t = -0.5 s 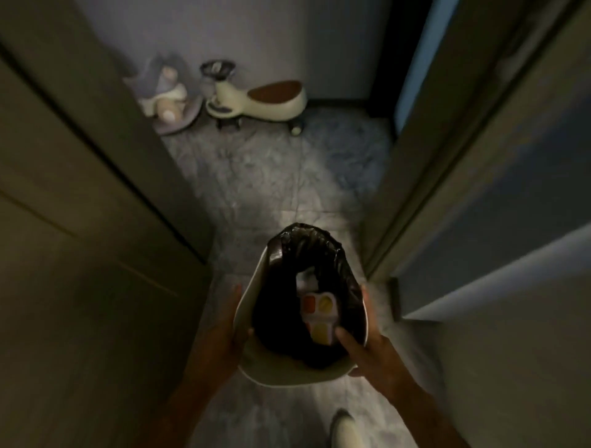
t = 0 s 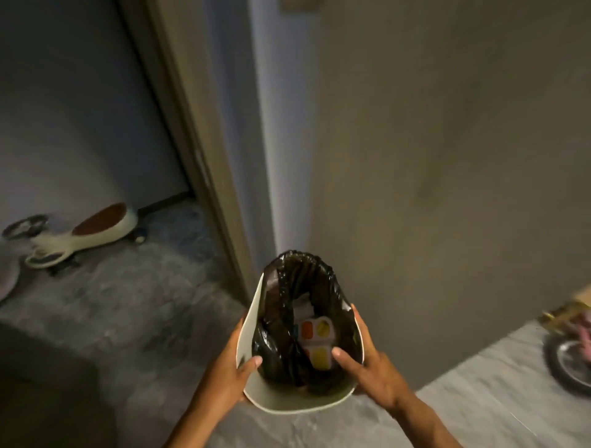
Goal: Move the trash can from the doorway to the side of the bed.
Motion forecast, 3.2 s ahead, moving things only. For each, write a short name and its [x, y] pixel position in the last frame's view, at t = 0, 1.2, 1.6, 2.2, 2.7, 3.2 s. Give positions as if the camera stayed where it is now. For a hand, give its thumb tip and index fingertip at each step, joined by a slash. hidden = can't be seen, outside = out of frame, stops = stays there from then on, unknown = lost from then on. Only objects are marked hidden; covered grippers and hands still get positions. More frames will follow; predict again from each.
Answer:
white trash can with black liner: [300, 333] outside outside outside outside outside
left hand: [258, 361]/[249, 315] outside outside outside outside outside
right hand: [332, 351]/[356, 305] outside outside outside outside outside

